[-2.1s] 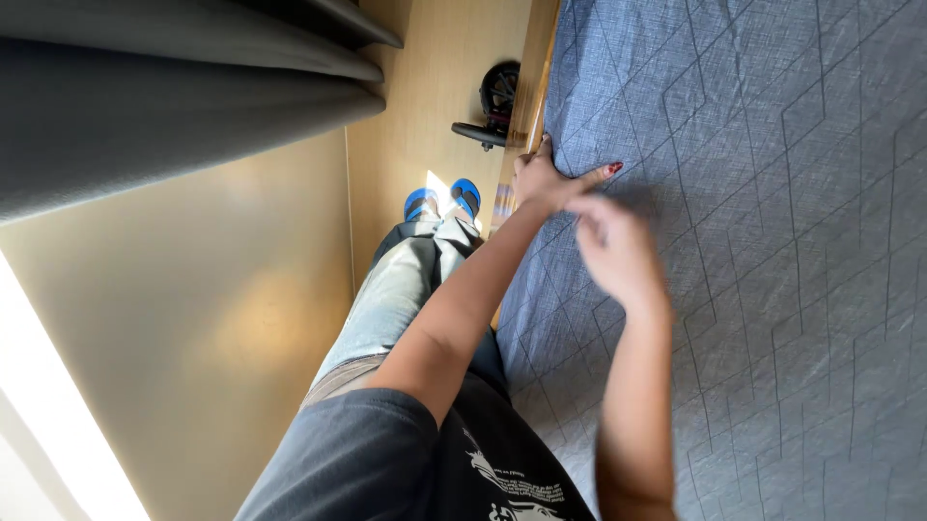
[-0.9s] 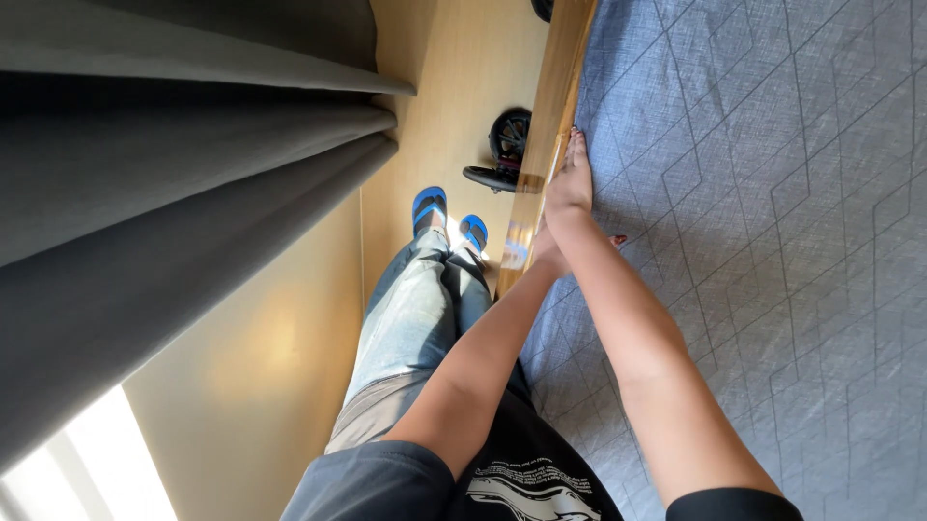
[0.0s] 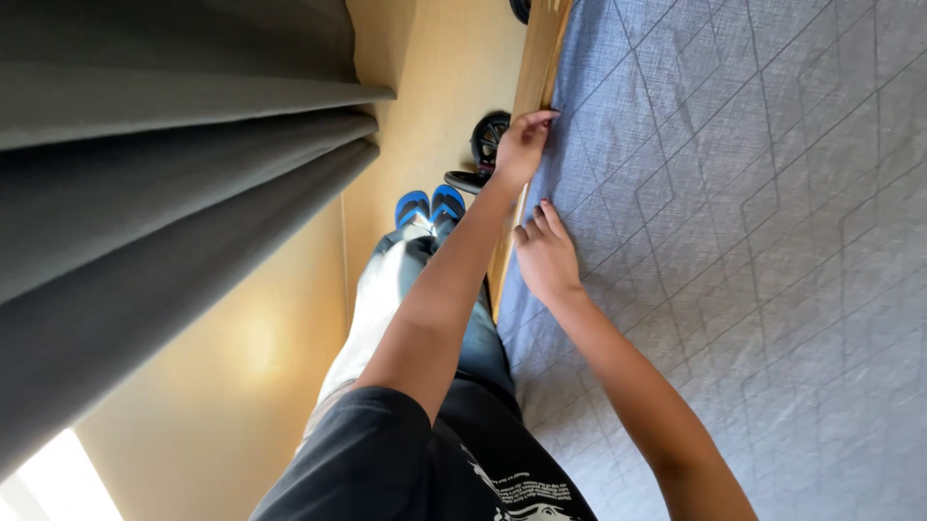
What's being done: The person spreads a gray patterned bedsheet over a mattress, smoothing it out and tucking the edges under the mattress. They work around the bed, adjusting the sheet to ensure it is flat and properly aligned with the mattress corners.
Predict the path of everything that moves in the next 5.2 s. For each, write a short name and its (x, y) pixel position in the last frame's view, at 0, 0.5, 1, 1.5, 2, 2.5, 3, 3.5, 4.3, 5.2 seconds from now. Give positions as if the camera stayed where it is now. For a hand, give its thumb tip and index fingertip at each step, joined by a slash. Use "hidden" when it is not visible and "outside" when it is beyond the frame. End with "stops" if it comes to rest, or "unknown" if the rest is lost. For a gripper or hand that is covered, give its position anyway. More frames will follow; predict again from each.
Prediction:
gray-blue patterned bedsheet: (731, 260) (735, 247) (736, 250) (735, 241) (737, 249) (745, 244) (753, 219) (757, 199) (773, 186) (788, 196)
left hand: (545, 127)/(553, 115) (538, 116)/(550, 121) (558, 127)/(547, 152) (557, 112)/(554, 120) (547, 110)/(535, 123) (620, 111)/(547, 124) (622, 128)/(546, 115) (615, 146)/(554, 120) (624, 145)/(552, 119) (609, 196)/(538, 156)
right hand: (526, 239)/(528, 232) (510, 235)/(507, 229) (506, 234)/(505, 231) (506, 235)/(505, 228) (507, 237)/(505, 233) (494, 248)/(495, 230) (585, 186)/(581, 179) (562, 107)/(562, 72) (559, 48)/(562, 0) (577, 29)/outside

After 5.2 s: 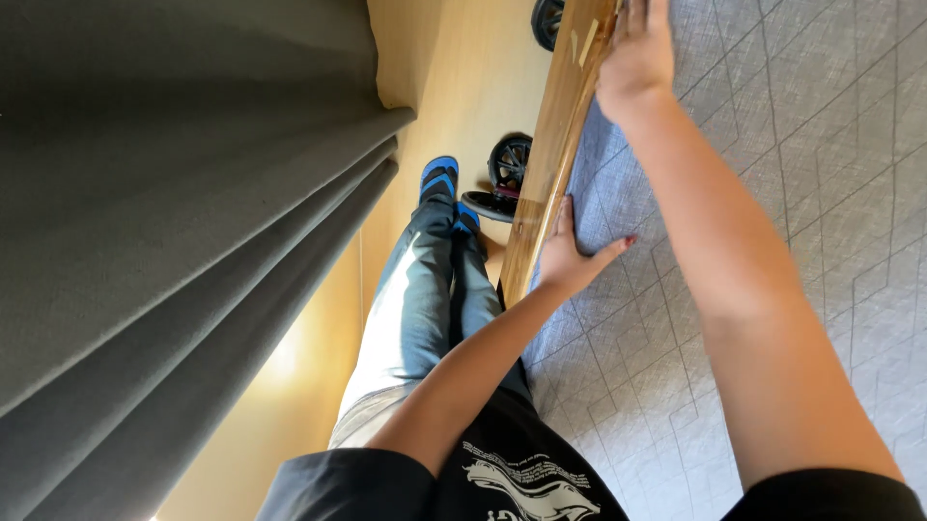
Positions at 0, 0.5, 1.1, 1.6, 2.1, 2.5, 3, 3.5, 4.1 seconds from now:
gray-blue patterned bedsheet: (797, 260) (733, 307) (695, 359) (648, 406) (658, 422) (668, 423) (674, 412) (665, 410) (673, 387)
left hand: (624, 246)/(556, 199) (590, 336)/(531, 280) (511, 376)/(515, 347) (524, 314)/(528, 309) (542, 318)/(543, 314) (523, 304)/(515, 316) (536, 322)/(526, 299) (515, 300)/(507, 302) (519, 338)/(505, 311)
right hand: (599, 86)/(607, 35) (556, 223)/(565, 186) (518, 371)/(522, 351) (522, 366)/(522, 346) (522, 368)/(522, 348) (520, 370)/(521, 350) (511, 363)/(512, 346) (496, 356)/(496, 338) (495, 292)/(529, 272)

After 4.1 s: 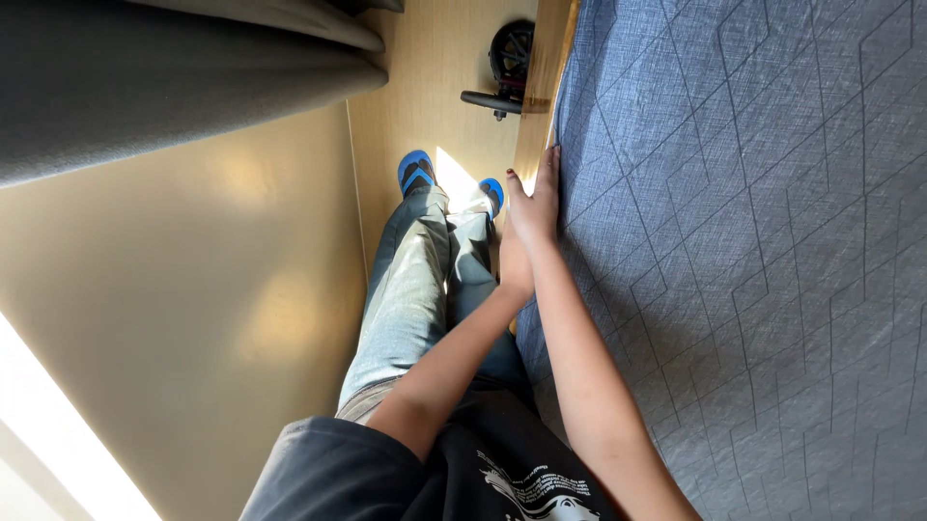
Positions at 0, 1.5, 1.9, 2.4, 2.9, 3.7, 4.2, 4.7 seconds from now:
gray-blue patterned bedsheet: (742, 253) (730, 276) (735, 293) (751, 289) (750, 237) (789, 178) (797, 131) (813, 145)
left hand: (544, 223)/(525, 194) (575, 310)/(542, 259) (573, 314)/(543, 278) (544, 311)/(539, 275) (529, 202)/(505, 163) outside/(585, 19) (663, 10)/(581, 14) (670, 11)/outside
right hand: (511, 173)/(550, 147) (514, 231)/(547, 215) (504, 245)/(543, 220) (502, 193)/(546, 160) (542, 73)/(579, 57) (537, 120)/(552, 101) (535, 102)/(553, 86) (527, 95)/(552, 85)

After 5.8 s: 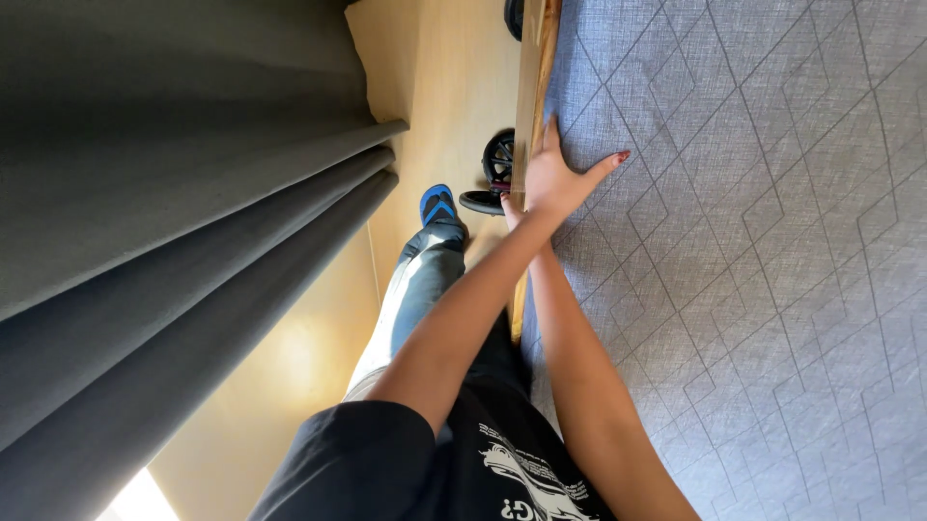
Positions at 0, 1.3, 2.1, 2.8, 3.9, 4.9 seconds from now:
gray-blue patterned bedsheet: (739, 260) (728, 285) (692, 426) (644, 480) (655, 514) (666, 476)
left hand: (620, 162)/(544, 113) (639, 98)/(576, 49) (588, 305)/(533, 259) (548, 450)/(519, 395) (566, 461)/(515, 411) (581, 441)/(524, 377)
right hand: (505, 195)/(524, 182) (506, 150)/(530, 124) (491, 329)/(519, 301) (484, 402)/(511, 392) (485, 428)/(501, 409) (498, 388)/(532, 378)

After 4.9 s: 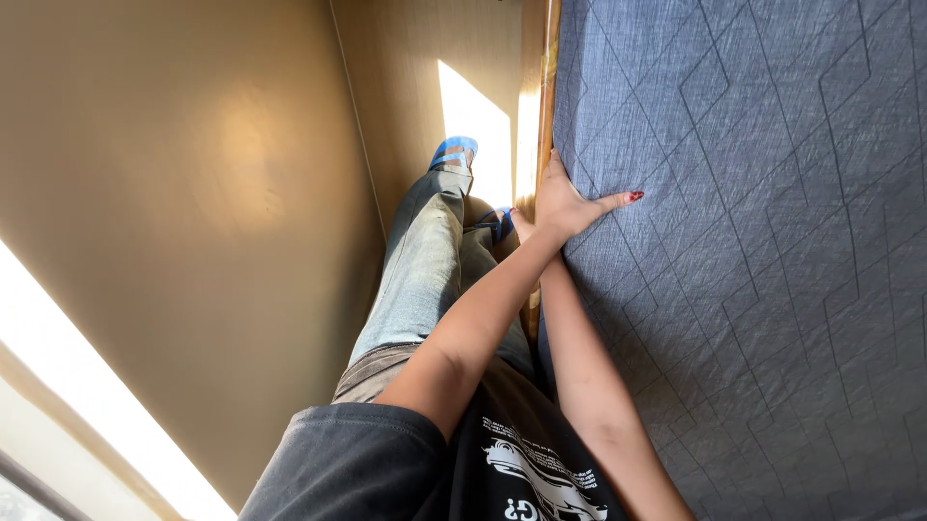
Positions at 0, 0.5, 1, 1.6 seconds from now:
gray-blue patterned bedsheet: (746, 253) (737, 310) (718, 348) (701, 349)
left hand: (632, 201)/(546, 148) (615, 213)/(541, 176) (590, 308)/(535, 260) (583, 309)/(533, 267)
right hand: (511, 208)/(553, 198) (507, 272)/(518, 258) (506, 320)/(519, 304) (506, 320)/(514, 315)

